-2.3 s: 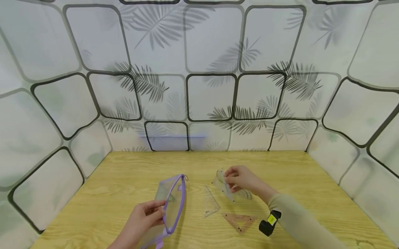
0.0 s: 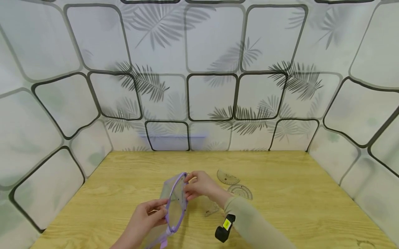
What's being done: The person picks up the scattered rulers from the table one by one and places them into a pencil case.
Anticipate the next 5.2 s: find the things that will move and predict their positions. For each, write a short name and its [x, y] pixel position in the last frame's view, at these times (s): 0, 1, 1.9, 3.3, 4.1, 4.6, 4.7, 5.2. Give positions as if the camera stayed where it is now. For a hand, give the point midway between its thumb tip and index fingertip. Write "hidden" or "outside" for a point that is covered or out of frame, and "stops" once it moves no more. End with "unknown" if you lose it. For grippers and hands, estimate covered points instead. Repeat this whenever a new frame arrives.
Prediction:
right hand: [184, 185] [184, 183] [194, 183] [215, 186] [226, 186] [231, 186] [232, 185] [236, 185]

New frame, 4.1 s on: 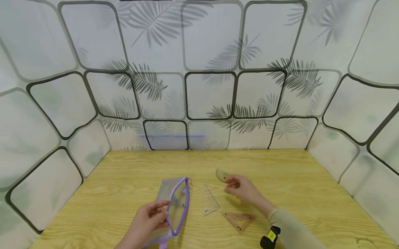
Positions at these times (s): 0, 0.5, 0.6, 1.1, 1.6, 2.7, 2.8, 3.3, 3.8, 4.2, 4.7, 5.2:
right hand: [224, 185] [230, 185] [231, 184] [235, 184] [237, 185] [239, 189] stops

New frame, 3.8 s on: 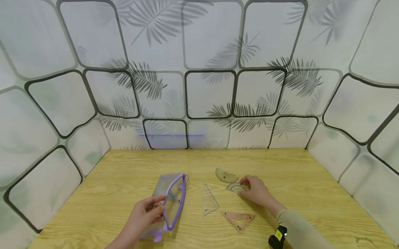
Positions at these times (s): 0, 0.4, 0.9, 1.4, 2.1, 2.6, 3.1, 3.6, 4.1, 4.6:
clear protractor: [236, 188] [236, 188] [236, 188] [237, 187] [239, 189] [239, 190] [239, 190] [237, 189] [234, 184] [227, 183]
right hand: [239, 188] [238, 188] [238, 187] [239, 189] [241, 188] [243, 187] [243, 186] [240, 183] [238, 178] [232, 178]

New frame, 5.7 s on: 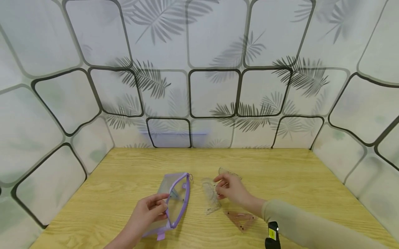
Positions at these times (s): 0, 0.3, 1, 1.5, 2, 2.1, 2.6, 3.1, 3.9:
clear protractor: [211, 191] [203, 191] [187, 192] [180, 193] [178, 194] [178, 194] [178, 195] hidden hidden
right hand: [215, 184] [208, 185] [193, 184] [186, 184] [184, 185] [184, 185] [185, 185] [188, 189] [203, 188]

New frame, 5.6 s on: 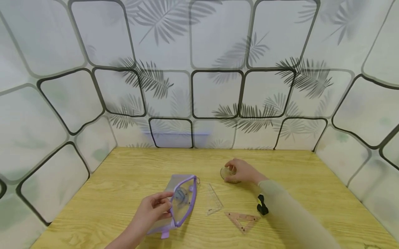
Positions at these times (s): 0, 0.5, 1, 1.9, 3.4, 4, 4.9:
smoky gray protractor: [227, 174] [227, 174] [227, 175] [231, 176] [233, 176] [225, 180] [210, 195]
right hand: [224, 173] [224, 173] [225, 174] [229, 174] [230, 170] [222, 175] [210, 184]

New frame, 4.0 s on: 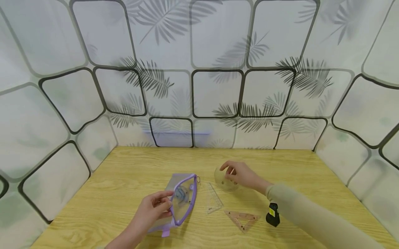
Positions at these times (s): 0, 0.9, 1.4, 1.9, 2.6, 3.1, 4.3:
smoky gray protractor: [224, 178] [210, 192] [202, 195] [193, 196] [184, 198] stops
right hand: [222, 174] [210, 183] [202, 187] [194, 188] [189, 188] [185, 193] [185, 191]

